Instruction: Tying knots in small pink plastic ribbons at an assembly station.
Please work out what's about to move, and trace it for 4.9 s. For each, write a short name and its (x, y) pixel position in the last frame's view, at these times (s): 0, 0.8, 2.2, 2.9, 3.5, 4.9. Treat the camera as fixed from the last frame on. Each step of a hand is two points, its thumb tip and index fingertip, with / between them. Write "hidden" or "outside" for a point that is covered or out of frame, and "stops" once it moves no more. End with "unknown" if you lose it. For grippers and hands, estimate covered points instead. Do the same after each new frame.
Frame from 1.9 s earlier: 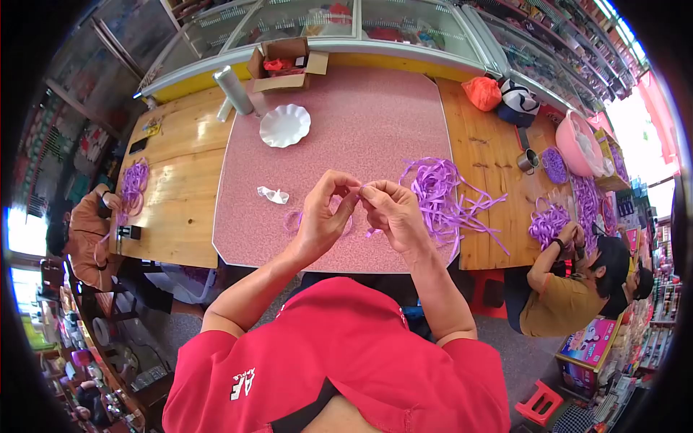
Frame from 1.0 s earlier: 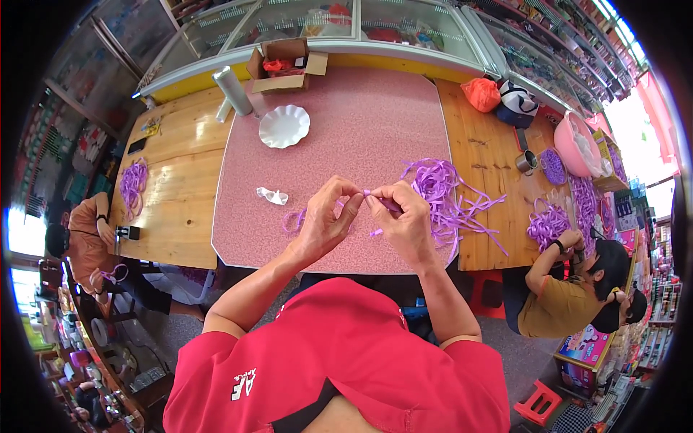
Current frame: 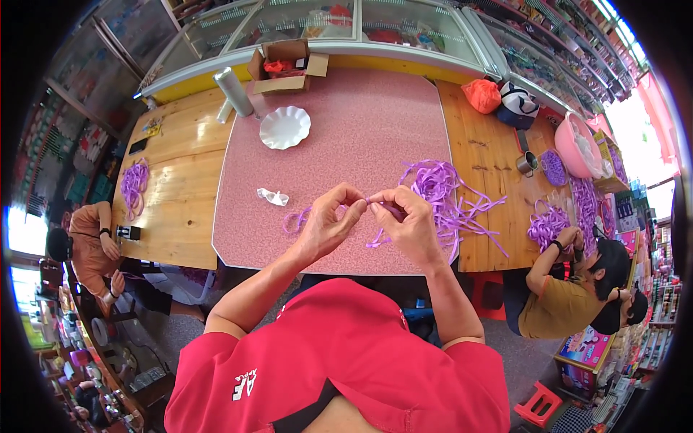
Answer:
purple ribbon: (370, 204) (371, 205) (378, 218) (393, 229) (425, 213) (351, 204)
left hand: (363, 204)/(360, 205) (365, 200)/(366, 205) (363, 218)/(362, 215) (373, 211)/(382, 233) (415, 214)/(419, 197) (338, 196)/(336, 205)
right hand: (375, 207)/(376, 200) (378, 209)/(375, 197) (389, 216)/(391, 214) (408, 220)/(411, 219) (448, 201)/(443, 198) (362, 198)/(359, 192)

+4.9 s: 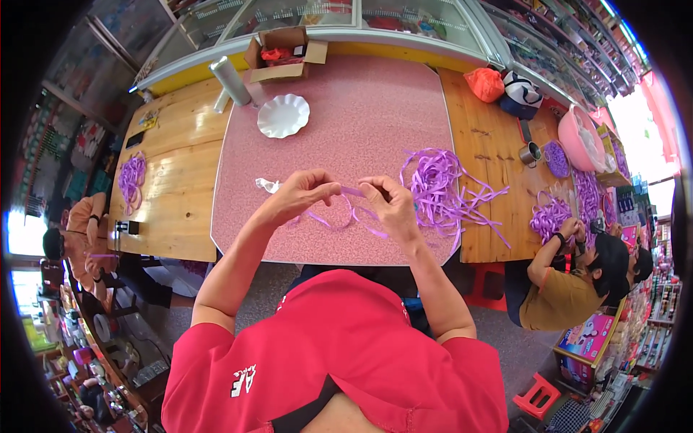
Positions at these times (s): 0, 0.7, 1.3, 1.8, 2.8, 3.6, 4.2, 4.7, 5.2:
purple ribbon: (353, 194) (345, 212) (370, 220) (369, 215) (373, 211) (371, 185) (366, 212) stops
left hand: (339, 186)/(338, 195) (351, 188)/(350, 198) (351, 189)/(350, 189) (360, 198)/(359, 189) (361, 193)/(358, 188) (340, 173)/(347, 176) (356, 203)/(361, 196) (354, 189)/(355, 193) (356, 187)/(362, 187)
right hand: (364, 188)/(362, 181) (362, 196)/(357, 185) (369, 197)/(369, 193) (371, 198)/(373, 192) (375, 193)/(375, 188) (379, 192)/(380, 191) (371, 186)/(366, 195) (364, 200)/(367, 196) (366, 193)/(371, 187)

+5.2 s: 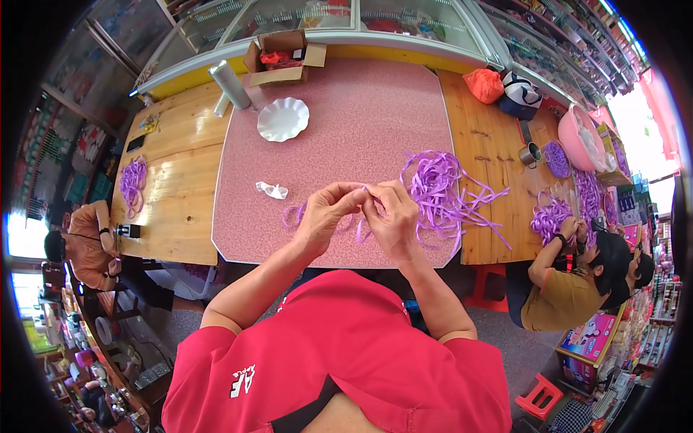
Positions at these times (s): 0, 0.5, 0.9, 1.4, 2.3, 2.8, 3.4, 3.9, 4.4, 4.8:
left hand: (356, 190)/(362, 191) (360, 193)/(360, 194) (364, 206)/(365, 193) (357, 202)/(363, 193) (362, 198)/(362, 195) (363, 202)/(361, 199) (363, 202)/(362, 199) (362, 204)/(362, 202) (361, 208)/(362, 199) (357, 208)/(350, 207)
right hand: (366, 196)/(371, 190) (367, 198)/(364, 201) (375, 197)/(369, 201) (377, 198)/(369, 200) (378, 207)/(378, 197) (377, 206)/(377, 200) (376, 204)/(375, 196) (376, 205)/(374, 197) (382, 208)/(382, 204) (386, 202)/(389, 201)

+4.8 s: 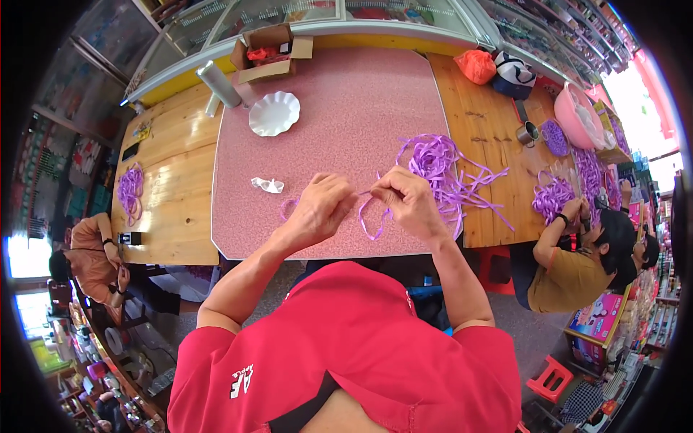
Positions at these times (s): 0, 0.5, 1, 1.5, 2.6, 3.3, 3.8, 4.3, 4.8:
purple ribbon: (366, 208) (372, 196) (349, 181) (380, 206) (329, 194) (369, 206) (380, 179) (375, 190) (377, 212)
left hand: (350, 197)/(343, 197) (365, 191)/(362, 176) (289, 162)/(294, 172) (354, 209)/(366, 186) (202, 185)/(210, 188) (331, 216)/(341, 214) (303, 161)/(322, 152) (253, 164)/(267, 156) (373, 198)/(379, 200)
right hand: (380, 189)/(383, 188) (382, 181)/(383, 183) (385, 198)/(379, 196) (367, 198)/(357, 198) (435, 206)/(432, 212) (422, 196)/(410, 184) (452, 193)/(444, 186) (501, 214)/(497, 206) (393, 197)/(389, 185)

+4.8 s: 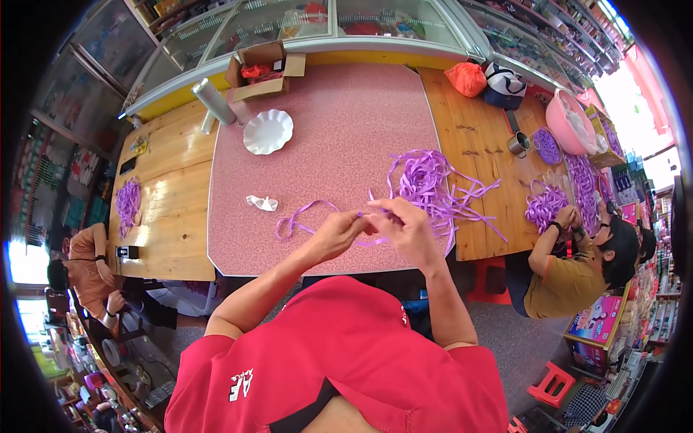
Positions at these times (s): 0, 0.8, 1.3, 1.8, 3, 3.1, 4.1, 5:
purple ribbon: (368, 229) (358, 252) (362, 257) (360, 262) (365, 255) (365, 256) (375, 251) (353, 247)
left hand: (363, 216)/(370, 217) (358, 220)/(362, 217) (362, 226)/(367, 221) (362, 227)/(367, 222) (359, 224)/(361, 221) (360, 225)/(362, 222) (361, 227)/(364, 231) (345, 225)/(345, 218)
right hand: (383, 215)/(379, 204) (378, 217)/(374, 207) (378, 223)/(373, 213) (382, 221)/(376, 214) (374, 226)/(371, 217) (374, 227)/(371, 217) (376, 231)/(379, 224) (386, 218)/(381, 207)

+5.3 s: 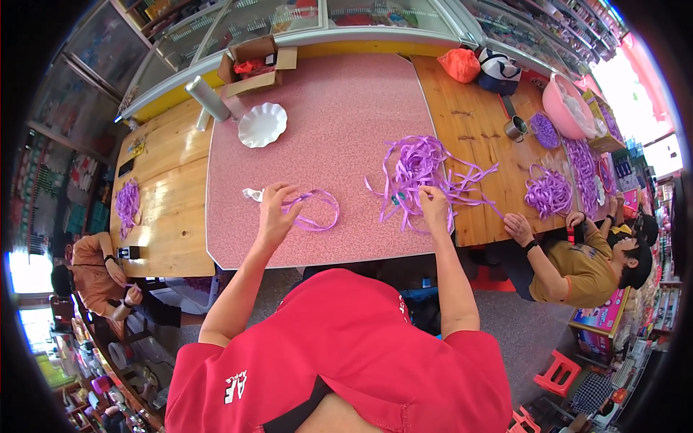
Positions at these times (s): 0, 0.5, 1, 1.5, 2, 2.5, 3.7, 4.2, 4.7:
purple ribbon: (314, 210) (292, 203) (292, 203) (292, 203) hidden hidden hidden hidden hidden
purple ribbon: hidden (389, 185) (371, 193) (350, 199) (333, 205) (328, 201) (335, 207) (319, 193) (347, 214)
left hand: (303, 207)/(299, 191) (332, 236)/(331, 218) (363, 204)/(368, 198) (347, 202)/(350, 209) (325, 199)/(328, 207) (326, 208)/(325, 194) (330, 213)/(327, 202) (300, 190)/(306, 189) (327, 211)/(329, 205)
right hand: (420, 190)/(422, 186) (385, 188)/(390, 187) (390, 171)/(384, 171) (351, 204)/(348, 186) (335, 207)/(333, 200) (337, 204)/(338, 200) (341, 208)/(342, 204) (337, 202)/(336, 200) (335, 193)/(337, 206)

